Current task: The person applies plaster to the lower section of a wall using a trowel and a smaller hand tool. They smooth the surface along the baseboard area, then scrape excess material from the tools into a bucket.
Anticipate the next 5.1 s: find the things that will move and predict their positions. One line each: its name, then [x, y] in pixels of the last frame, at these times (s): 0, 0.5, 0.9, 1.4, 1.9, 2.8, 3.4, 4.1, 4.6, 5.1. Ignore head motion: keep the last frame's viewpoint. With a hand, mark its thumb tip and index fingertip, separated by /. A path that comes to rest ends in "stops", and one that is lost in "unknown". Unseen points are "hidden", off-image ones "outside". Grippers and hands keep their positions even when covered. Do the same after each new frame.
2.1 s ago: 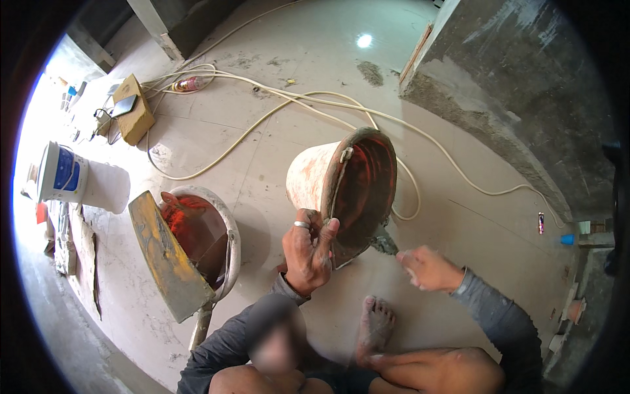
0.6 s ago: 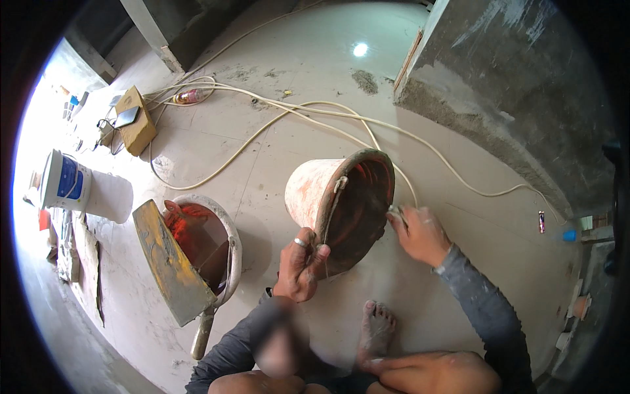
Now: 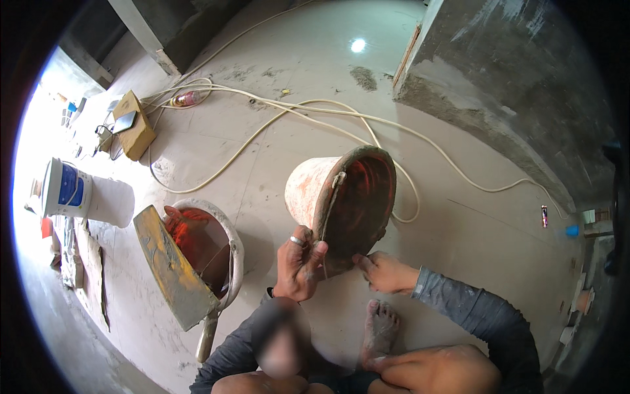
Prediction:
mortar-stained bucket with wire handle: [342, 207] [314, 211] [295, 228] stops
small pointed trowel with pale green handle: [345, 263] [365, 194] [392, 182] [388, 167] [402, 168] [341, 206] [435, 229] [370, 219] [340, 273] [329, 242]
yellow rectangular plastering float: [174, 269] [174, 269] [174, 269] [176, 266] [171, 230] [324, 191] [299, 185] [291, 183] [306, 185] [299, 227]
left hand: [323, 240]/[312, 250] [283, 233]/[282, 211] [243, 254]/[226, 241] [168, 283]/[174, 283] [130, 246]/[158, 222] [304, 188]/[330, 180] [278, 193]/[306, 179] [273, 197]/[298, 181] [288, 190]/[304, 172] [290, 245]/[297, 223]
right hand: [355, 261]/[361, 275] [395, 229]/[394, 248] [418, 211]/[412, 226] [415, 194]/[407, 209] [427, 209]/[411, 220] [371, 229]/[377, 213] [419, 239]/[423, 228] [399, 230]/[403, 246] [389, 271]/[393, 266] [373, 252]/[373, 246]

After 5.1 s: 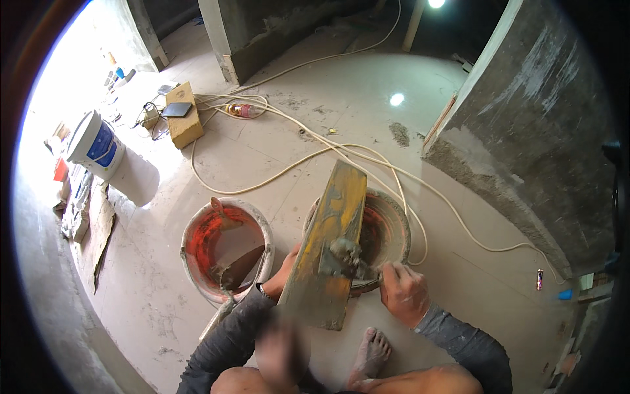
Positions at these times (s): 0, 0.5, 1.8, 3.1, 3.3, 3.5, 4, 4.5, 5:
mortar-stained bucket with wire handle: [376, 231] [376, 231] [376, 231] [373, 235] [377, 235] [377, 237] [377, 243] [385, 248] [383, 248]
small pointed trowel with pale green handle: [350, 264] [367, 223] [375, 221] [401, 235] [394, 228] [383, 228] [386, 233] hidden hidden
yellow rectangular plastering float: [328, 246] [210, 250] [194, 247] stops
left hand: [318, 259]/[326, 242] [277, 298]/[284, 284] [230, 226]/[231, 209] [369, 194]/[369, 190] [372, 201]/[371, 193] [370, 202]/[371, 191] [373, 208]/[375, 196] [380, 219]/[384, 204] [380, 223]/[385, 207]
right hand: [385, 279]/[387, 273] [381, 248]/[396, 253] [391, 225]/[396, 219] [407, 243]/[407, 226] [400, 238]/[403, 231] [390, 237]/[392, 228] [391, 242]/[393, 234] [370, 274]/[371, 271] [353, 271]/[355, 268]

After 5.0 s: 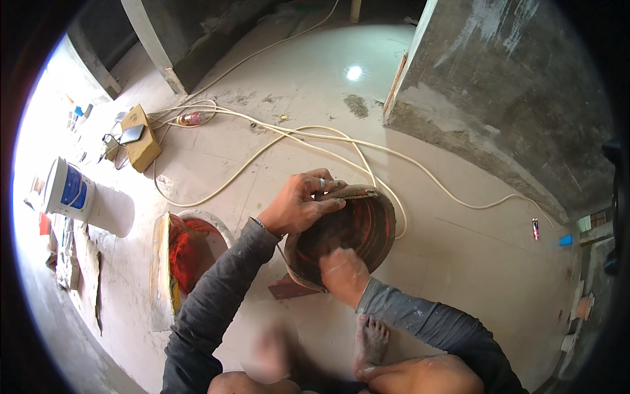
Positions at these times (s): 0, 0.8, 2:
mortar-stained bucket with wire handle: [341, 234] [337, 230] [348, 224]
small pointed trowel with pale green handle: hidden [331, 238] [385, 185]
left hand: [340, 205]/[343, 186] [331, 194]/[332, 180] [361, 174]/[361, 168]
right hand: [327, 260]/[328, 256] [328, 244]/[326, 230] [402, 198]/[378, 190]

